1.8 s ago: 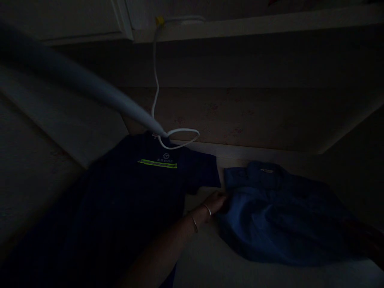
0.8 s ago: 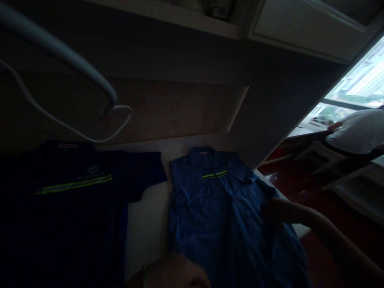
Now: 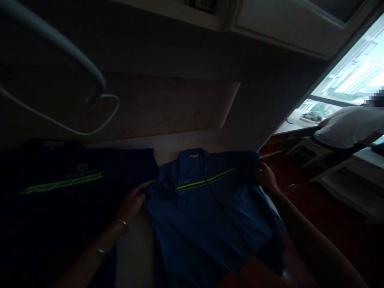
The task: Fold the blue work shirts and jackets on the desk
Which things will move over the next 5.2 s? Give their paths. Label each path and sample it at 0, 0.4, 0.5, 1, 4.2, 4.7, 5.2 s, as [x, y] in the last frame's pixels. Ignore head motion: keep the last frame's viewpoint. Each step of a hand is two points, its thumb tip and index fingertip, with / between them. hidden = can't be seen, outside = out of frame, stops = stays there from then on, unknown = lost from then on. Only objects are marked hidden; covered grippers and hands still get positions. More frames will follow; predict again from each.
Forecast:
blue short-sleeved work shirt: [210, 218] [202, 229] [202, 229] [205, 223] hidden outside [26, 236]
left hand: [143, 198]/[148, 195] [124, 208]/[126, 200] [132, 198]/[135, 191] [151, 198]/[152, 189] unknown
right hand: [254, 168]/[252, 166] [258, 172]/[258, 168] [248, 170]/[248, 165] [221, 172]/[220, 164] unknown

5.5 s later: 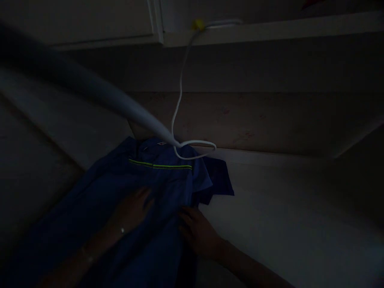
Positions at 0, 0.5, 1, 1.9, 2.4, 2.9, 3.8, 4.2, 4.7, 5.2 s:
blue short-sleeved work shirt: [126, 212] [119, 230] [119, 230] [119, 230] [119, 230] [139, 206] [211, 265] [261, 236] [248, 230] [246, 227]
left hand: [151, 200]/[152, 191] [170, 284]/[173, 256] [170, 284]/[172, 258] [168, 281]/[172, 258] [141, 180]/[145, 176] [140, 159]/[141, 150] [162, 163]/[170, 147] [222, 139]/[219, 127] [206, 186]/[201, 175] outside
right hand: [180, 230]/[176, 215] [173, 273]/[165, 249] [174, 274]/[167, 251] [175, 272]/[168, 254] [195, 185]/[194, 183] unknown

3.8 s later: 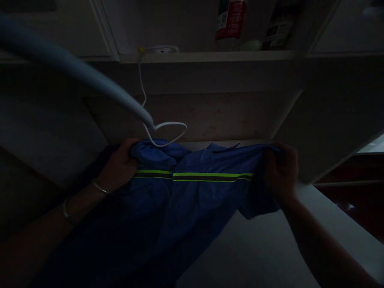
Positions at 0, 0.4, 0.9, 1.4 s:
blue short-sleeved work shirt: [174, 212] [216, 195] [218, 203] [217, 202]
left hand: [135, 155]/[141, 141] [188, 133]/[185, 123] [183, 175]/[178, 168] [203, 265]/[206, 249]
right hand: [266, 151]/[268, 146] [255, 135]/[256, 128] [235, 186]/[234, 180] [275, 209]/[283, 205]

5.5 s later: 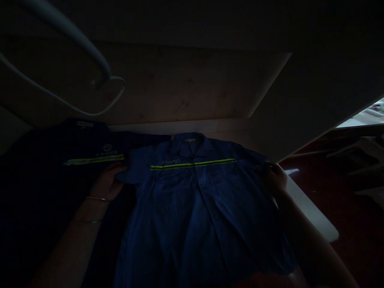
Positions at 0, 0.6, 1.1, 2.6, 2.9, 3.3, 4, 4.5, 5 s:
left hand: [127, 168]/[123, 162] [128, 169]/[128, 165] [117, 172]/[110, 164] unknown
right hand: [265, 166]/[265, 164] [199, 158]/[199, 154] [148, 158]/[146, 156] [192, 161]/[191, 162] [202, 183]/[197, 182] [201, 184]/[196, 185] [223, 158]/[220, 157] [260, 161]/[263, 164] unknown

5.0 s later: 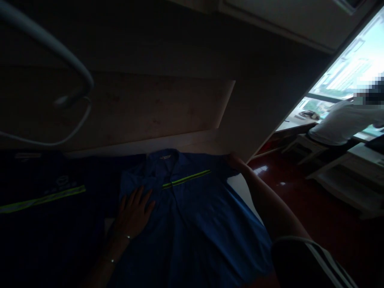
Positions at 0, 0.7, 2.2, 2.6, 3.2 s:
blue short-sleeved work shirt: [186, 220] [185, 218] [189, 231] [188, 232] [185, 233]

